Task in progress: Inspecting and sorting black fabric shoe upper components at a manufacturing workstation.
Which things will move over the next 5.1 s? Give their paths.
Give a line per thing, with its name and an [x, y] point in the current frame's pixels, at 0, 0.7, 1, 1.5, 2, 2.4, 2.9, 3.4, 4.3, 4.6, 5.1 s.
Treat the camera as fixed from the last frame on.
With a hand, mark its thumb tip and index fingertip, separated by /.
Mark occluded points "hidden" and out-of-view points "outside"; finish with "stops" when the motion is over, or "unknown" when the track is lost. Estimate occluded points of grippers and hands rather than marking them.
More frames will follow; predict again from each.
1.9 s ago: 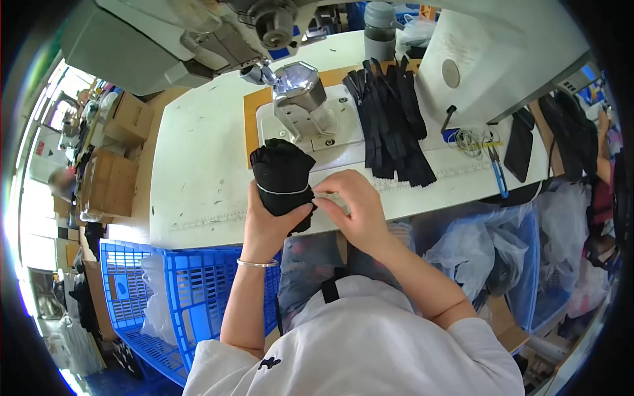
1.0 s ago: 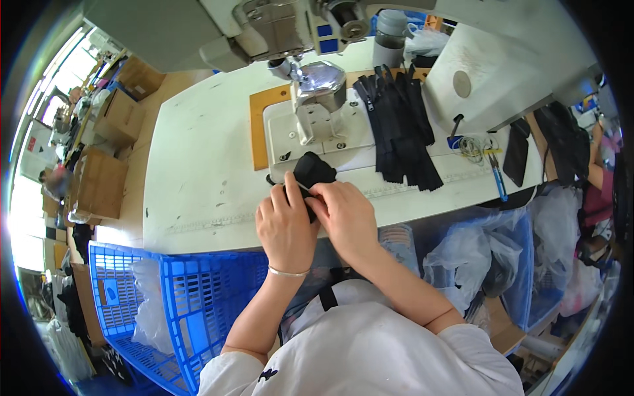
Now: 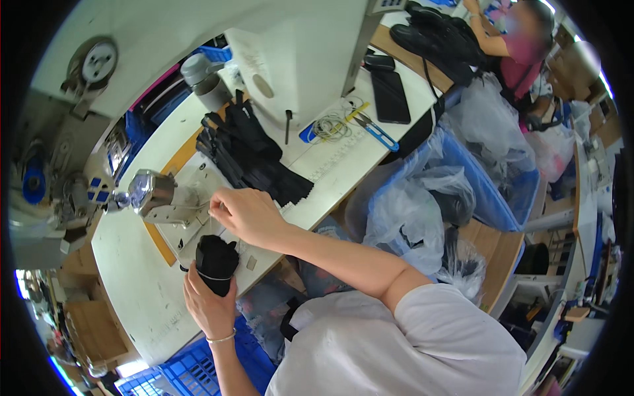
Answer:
thick stack of black fabric pieces: [216, 262] [224, 261] [222, 260] [177, 288] [175, 288] [175, 293] [164, 271] [205, 267] [211, 269] [206, 270] [199, 276]
fanned stack of black fabric pieces: hidden hidden hidden hidden hidden hidden [170, 313] [159, 305] stops
thin pale rubber band: [210, 275] [325, 130] hidden hidden hidden hidden hidden hidden hidden hidden hidden
left hand: [227, 280]/[192, 262] [235, 281]/[197, 258] [234, 279]/[195, 258] [195, 303]/[159, 292] [197, 300]/[154, 291] [203, 300]/[155, 293] [213, 297]/[163, 301] [187, 294]/[151, 292] [219, 272]/[217, 253] [219, 273]/[210, 258] [205, 280]/[202, 258]
right hand: [213, 217]/[217, 210] [328, 120]/[321, 111] [298, 200]/[288, 179] [196, 293]/[170, 267] [191, 299]/[169, 268] [184, 306]/[164, 281] [157, 252]/[153, 238] [198, 252]/[187, 231] [201, 240]/[201, 222] [204, 251]/[198, 235] [207, 222]/[200, 212]

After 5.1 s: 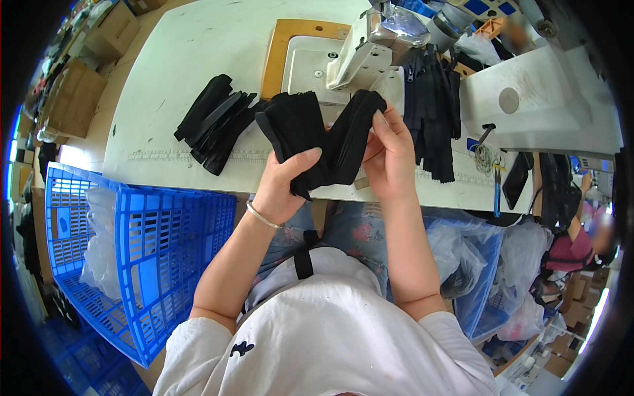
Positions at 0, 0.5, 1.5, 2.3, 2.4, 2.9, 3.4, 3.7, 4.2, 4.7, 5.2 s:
thick stack of black fabric pieces: [300, 141] [301, 143] [307, 147] [309, 147] [309, 147] [309, 146] [308, 146] [308, 145] stops
left hand: [316, 153]/[323, 129] [312, 156]/[325, 128] [319, 157]/[336, 138] [328, 161]/[329, 132] [327, 162]/[327, 133] [323, 159]/[324, 135] [325, 160]/[323, 138] [326, 157]/[323, 136] [328, 158]/[324, 139] [338, 165]/[327, 145] [342, 169]/[332, 147]
right hand: [375, 112]/[369, 96] [394, 115]/[380, 100] [344, 120]/[336, 102] [332, 173]/[353, 121] [333, 174]/[353, 123] [341, 167]/[353, 126] [342, 161]/[346, 148] [348, 154]/[350, 143] [348, 153]/[355, 142] stops

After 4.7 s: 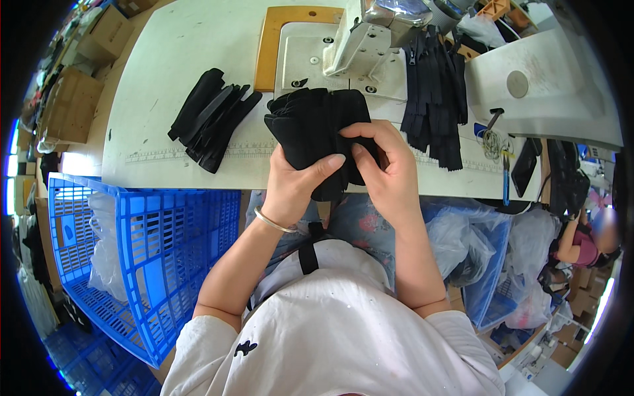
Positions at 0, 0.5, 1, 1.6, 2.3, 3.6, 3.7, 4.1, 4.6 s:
left hand: [339, 156]/[327, 134] [344, 160]/[332, 137] [327, 152]/[332, 126] [326, 147]/[327, 126] [326, 146]/[327, 123] [316, 147]/[324, 127] [318, 148]/[326, 127] [332, 152]/[332, 133] [313, 143]/[325, 127]
right hand: [352, 147]/[355, 132] [353, 145]/[356, 134] [366, 140]/[364, 129] [354, 152]/[360, 136] [335, 166]/[350, 143] [339, 154]/[350, 139] [333, 159]/[347, 143] [325, 173]/[346, 146] [357, 151]/[361, 129]

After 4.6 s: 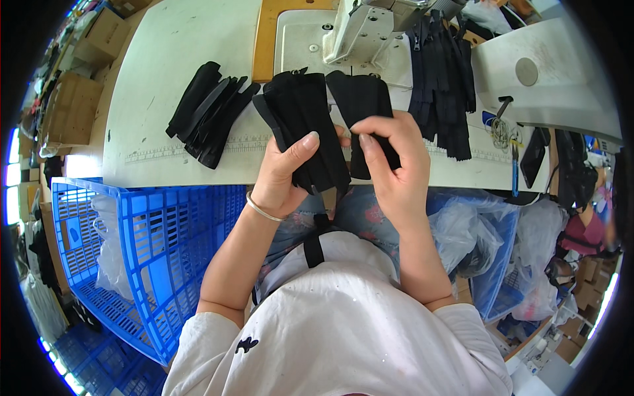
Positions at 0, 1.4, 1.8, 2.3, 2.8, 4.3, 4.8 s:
thick stack of black fabric pieces: [301, 129] [298, 122] [301, 125] [278, 126] [302, 125] [324, 135] [290, 124]
thin stack of black fabric strips: [365, 119] [365, 121] [365, 121] [357, 123] [365, 125] [350, 100] [350, 100]
left hand: [315, 135]/[327, 117] [329, 139]/[328, 122] [323, 135]/[329, 120] [278, 124]/[295, 101] [278, 121]/[331, 112] [320, 148]/[329, 108] [325, 157]/[303, 109]
right hand: [361, 142]/[366, 118] [336, 165]/[354, 151] [341, 165]/[347, 146] [371, 138]/[383, 122] [351, 150]/[376, 115] [331, 131]/[344, 106] [322, 135]/[322, 117]

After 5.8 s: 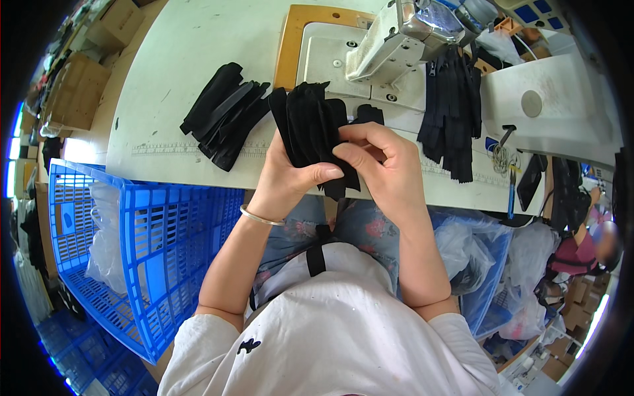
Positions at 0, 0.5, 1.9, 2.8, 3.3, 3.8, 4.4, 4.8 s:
thick stack of black fabric pieces: [309, 134] [303, 133] [288, 125] [285, 126] [290, 129] [294, 129] [288, 128] [285, 130]
thin stack of black fabric strips: [369, 119] [369, 119] [369, 119] [369, 119] [369, 119] [369, 119] [395, 122] hidden
small stack of black fabric pieces: hidden [341, 140] [333, 140] [329, 133] [347, 120] [341, 119] [373, 150] [368, 137]
left hand: [341, 171]/[319, 118] [332, 163]/[317, 123] [294, 141]/[301, 115] [286, 128]/[304, 114] [295, 133]/[315, 119] [295, 132]/[305, 109] [294, 126]/[315, 128] [291, 124]/[304, 126]
right hand: [337, 151]/[338, 138] [334, 151]/[337, 133] [309, 185]/[332, 149] [316, 173]/[329, 149] [344, 141]/[344, 127] [335, 141]/[335, 127] [391, 147]/[406, 115] [364, 161]/[359, 127]

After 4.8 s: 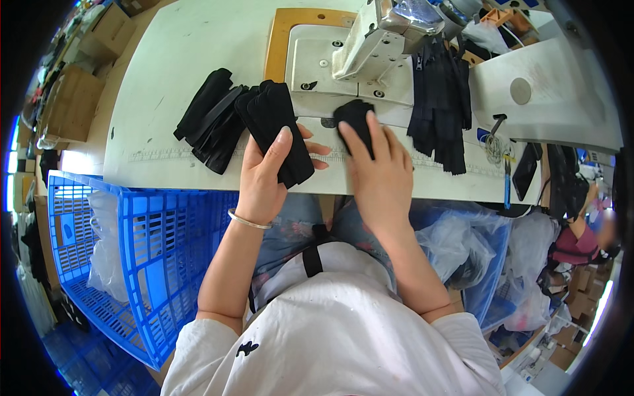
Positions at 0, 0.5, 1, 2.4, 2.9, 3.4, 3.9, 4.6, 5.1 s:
thick stack of black fabric pieces: [275, 131] [287, 133] [296, 135] [303, 134] [302, 134] [306, 138] [301, 138] [292, 137] [287, 135]
small stack of black fabric pieces: [359, 134] [401, 139] [407, 147] stops
left hand: [281, 125]/[294, 126] [298, 139]/[306, 126] [318, 154]/[311, 131] [322, 164]/[305, 136] [322, 166]/[306, 141] [327, 169]/[310, 139] [324, 167]/[306, 137] [320, 164]/[305, 139] [314, 148]/[307, 136]
right hand: [356, 158]/[349, 125] [388, 157]/[392, 125] [322, 146]/[338, 133] [321, 150]/[335, 137] [320, 155]/[332, 141] [340, 150]/[348, 133] [334, 142]/[341, 138] [334, 140]/[339, 132] [341, 139]/[345, 128]

